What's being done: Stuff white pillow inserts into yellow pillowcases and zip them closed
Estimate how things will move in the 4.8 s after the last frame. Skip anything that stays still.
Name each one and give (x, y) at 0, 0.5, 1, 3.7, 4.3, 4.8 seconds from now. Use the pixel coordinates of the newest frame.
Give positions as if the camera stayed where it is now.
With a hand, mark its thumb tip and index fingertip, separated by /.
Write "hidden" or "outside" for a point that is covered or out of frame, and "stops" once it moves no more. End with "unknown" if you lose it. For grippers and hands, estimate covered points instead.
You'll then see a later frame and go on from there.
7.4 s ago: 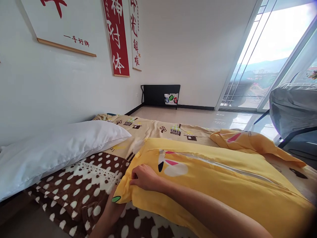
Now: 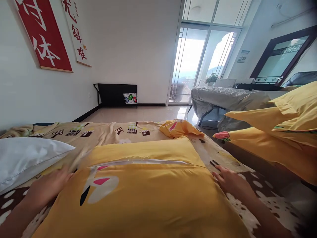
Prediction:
pillow in yellow rabbit-print pillowcase: (143, 186) (143, 184) (143, 180) (142, 171) stops

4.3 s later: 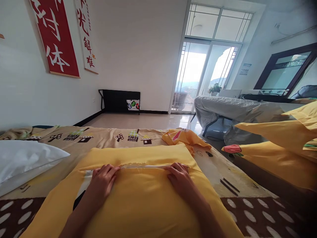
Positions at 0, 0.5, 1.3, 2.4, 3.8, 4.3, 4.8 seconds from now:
left hand: (114, 174)/(120, 170) (114, 174)/(118, 177) (119, 182)/(129, 178) (165, 176)/(163, 173) (160, 178)/(163, 182) (185, 172)/(185, 174) (185, 173)/(185, 177)
right hand: (171, 173)/(164, 171) (165, 176)/(158, 176) (175, 179)/(169, 181) (190, 174)/(182, 169) (192, 174)/(187, 175) (196, 172)/(191, 175) (186, 170)/(186, 175)

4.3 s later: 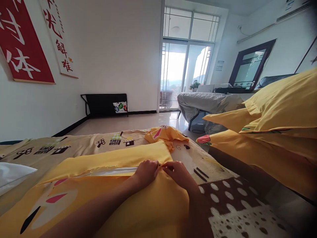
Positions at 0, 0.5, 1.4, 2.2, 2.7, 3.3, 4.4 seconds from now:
left hand: (156, 168)/(156, 171) (155, 169)/(156, 173) (158, 161)/(157, 166) (157, 167)/(159, 168) (146, 166)/(148, 167) (151, 168)/(150, 172) (135, 167)/(135, 169)
right hand: (164, 167)/(161, 170) (158, 166)/(159, 171) (160, 163)/(161, 169) (161, 164)/(163, 169) (160, 165)/(157, 162) (157, 168)/(153, 171) (148, 166)/(143, 168)

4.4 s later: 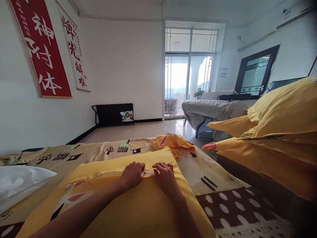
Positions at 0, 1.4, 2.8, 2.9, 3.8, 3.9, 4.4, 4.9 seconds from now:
pillow in yellow rabbit-print pillowcase: (125, 196) (126, 197) (113, 196) (114, 196) (117, 193) (117, 193) (118, 192) (120, 191)
left hand: (142, 172)/(143, 174) (110, 179)/(112, 183) (92, 185)/(94, 189) (89, 185)/(91, 190) (80, 185)/(83, 189) (77, 185)/(79, 189) (69, 188)/(71, 194) (60, 191)/(64, 194)
right hand: (155, 171)/(150, 173) (147, 173)/(145, 178) (109, 181)/(106, 185) (109, 181)/(106, 185) (98, 184)/(94, 186) (98, 183)/(94, 185) (68, 214)/(67, 201) (69, 213)/(66, 203)

